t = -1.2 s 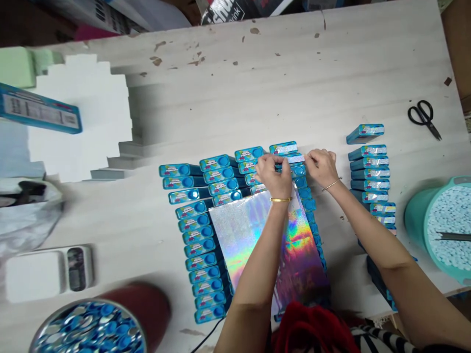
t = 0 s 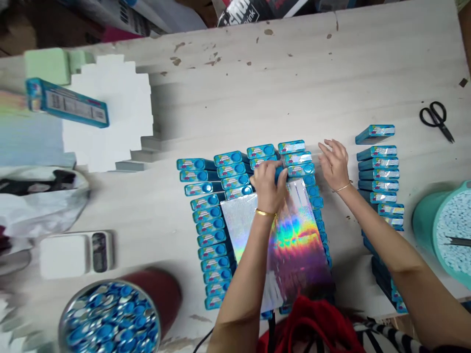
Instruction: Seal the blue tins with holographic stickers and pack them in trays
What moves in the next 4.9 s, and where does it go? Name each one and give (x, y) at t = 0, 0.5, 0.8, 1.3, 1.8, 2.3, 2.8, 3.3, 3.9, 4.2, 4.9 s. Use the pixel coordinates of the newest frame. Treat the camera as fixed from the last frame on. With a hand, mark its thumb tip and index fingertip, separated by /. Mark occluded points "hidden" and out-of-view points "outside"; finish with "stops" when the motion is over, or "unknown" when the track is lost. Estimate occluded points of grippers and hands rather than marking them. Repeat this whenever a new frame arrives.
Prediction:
holographic sticker sheet: (277, 243) (275, 257) (264, 262) (259, 257) (256, 257) (256, 257) (256, 257) (256, 257) (257, 264) (257, 262) (255, 261)
holographic sticker strip: hidden hidden hidden hidden (261, 217) (302, 180) (306, 169) (304, 169) stops
left hand: (287, 171)/(282, 166) (278, 197)/(273, 193) (264, 203)/(262, 205) (264, 208)/(271, 206) (249, 217)/(243, 223) (289, 179)/(286, 186) (296, 170)/(293, 171) (287, 172)/(279, 166) (259, 204)/(264, 203) (263, 215)/(267, 214) (275, 215)/(271, 219)
right hand: (316, 155)/(312, 147) (290, 189)/(283, 181) (280, 198)/(283, 200) (269, 191)/(273, 197) (285, 212)/(280, 196) (313, 177)/(317, 186) (316, 166)/(318, 172) (324, 177)/(315, 165) (263, 198)/(268, 201) (263, 197)/(267, 201) (296, 213)/(303, 221)

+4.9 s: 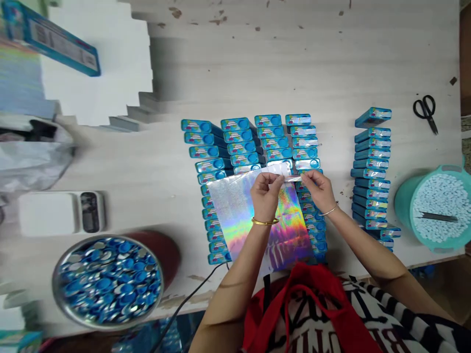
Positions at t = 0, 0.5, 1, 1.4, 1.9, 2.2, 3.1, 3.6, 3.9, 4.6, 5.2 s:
holographic sticker strip: (292, 178) (313, 153) (307, 153) stops
holographic sticker strip: hidden hidden hidden hidden hidden hidden hidden (272, 192) (313, 169) (308, 164) (308, 163)
left hand: (282, 176)/(277, 180) (302, 152)/(301, 155) (303, 153)/(286, 142) (271, 160)/(272, 156) (259, 174)/(263, 170) (260, 182)/(261, 179) (257, 193)/(259, 194) (263, 191)/(253, 196) (300, 168)/(298, 173) (303, 162)/(290, 154) (244, 176)/(246, 167)
right hand: (302, 173)/(305, 184) (322, 150)/(324, 158) (320, 154)/(315, 149) (313, 161)/(307, 150) (270, 179)/(266, 169) (270, 179)/(266, 169) (258, 165)/(262, 168) (281, 194)/(282, 196) (324, 166)/(325, 174) (321, 163)/(317, 158) (277, 181)/(267, 171)

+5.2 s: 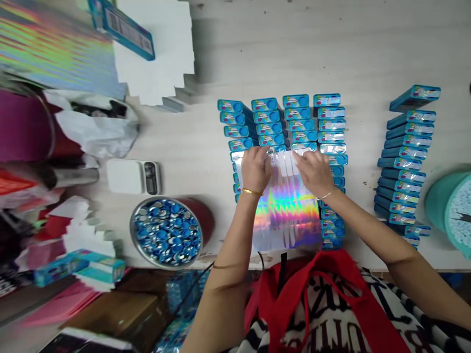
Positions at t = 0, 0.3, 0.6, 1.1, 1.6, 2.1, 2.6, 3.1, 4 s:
holographic sticker strip: hidden hidden hidden hidden (273, 177) (336, 168) (337, 161) stops
left hand: (270, 156)/(273, 149) (274, 157)/(277, 154) (273, 162)/(278, 156) (274, 161)/(280, 155) (262, 176)/(256, 180) (325, 167)/(321, 172) (332, 159)/(330, 162) (330, 155)/(319, 152) (268, 165)/(271, 163)
right hand: (301, 164)/(292, 153) (287, 164)/(279, 155) (287, 164)/(280, 154) (288, 163)/(279, 154) (285, 161)/(280, 154) (345, 167)/(346, 178) (349, 159)/(347, 166) (353, 171)/(349, 157) (275, 163)/(274, 153)

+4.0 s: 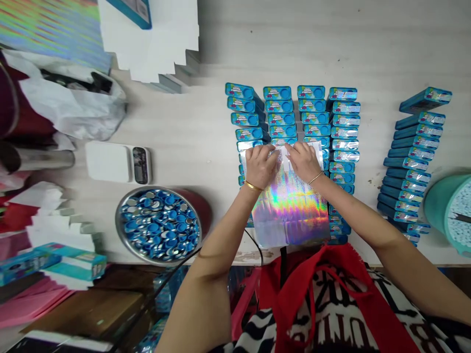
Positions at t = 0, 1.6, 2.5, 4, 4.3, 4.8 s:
left hand: (278, 157)/(280, 156) (339, 167)/(329, 160) (269, 153)/(270, 151) (266, 157)/(270, 152) (265, 159)/(268, 152) (265, 158)/(267, 155)

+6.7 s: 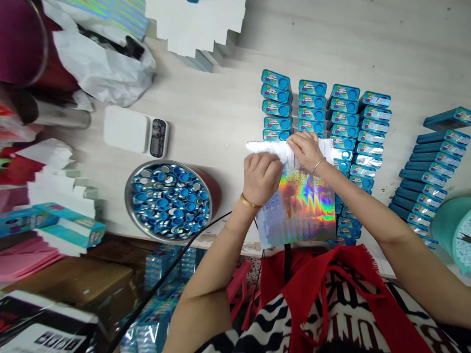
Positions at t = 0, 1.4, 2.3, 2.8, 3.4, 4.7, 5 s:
holographic sticker sheet: (294, 192) (302, 186) (304, 191) (297, 191) (297, 191) (301, 189) (301, 189)
holographic sticker strip: hidden hidden hidden hidden (281, 177) (364, 195) (361, 194)
left hand: (282, 166)/(282, 166) (356, 181)/(355, 182) (283, 150)/(283, 141) (280, 144)/(283, 143) (276, 177)/(272, 181) (357, 193)/(354, 194) (356, 191)/(346, 182)
right hand: (285, 137)/(284, 145) (378, 183)/(373, 189) (347, 162)/(341, 151) (286, 138)/(288, 143) (284, 138)/(285, 141) (372, 195)/(369, 200) unknown

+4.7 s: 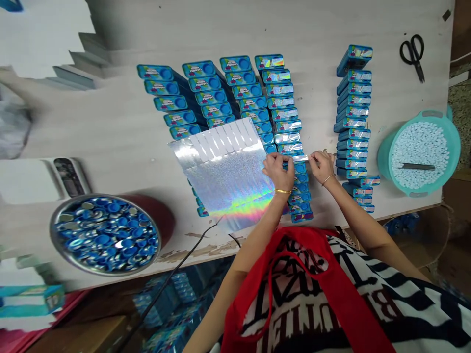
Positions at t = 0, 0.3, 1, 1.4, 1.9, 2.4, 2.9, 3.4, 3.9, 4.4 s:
holographic sticker sheet: (224, 174) (224, 174) (236, 180) (241, 173) (239, 174) (222, 174) (222, 174) (222, 174) (234, 173) (231, 182)
holographic sticker strip: hidden hidden hidden hidden (182, 176) (254, 187) (300, 169) (298, 169) hidden hidden
left hand: (291, 159)/(289, 161) (291, 158)/(277, 152) (175, 147)/(171, 141) (169, 148)/(175, 146) (179, 173)/(182, 177) (244, 186)/(242, 190) (291, 169)/(290, 171) (293, 167)/(280, 161) (181, 151)/(180, 143) (161, 150)/(167, 149)

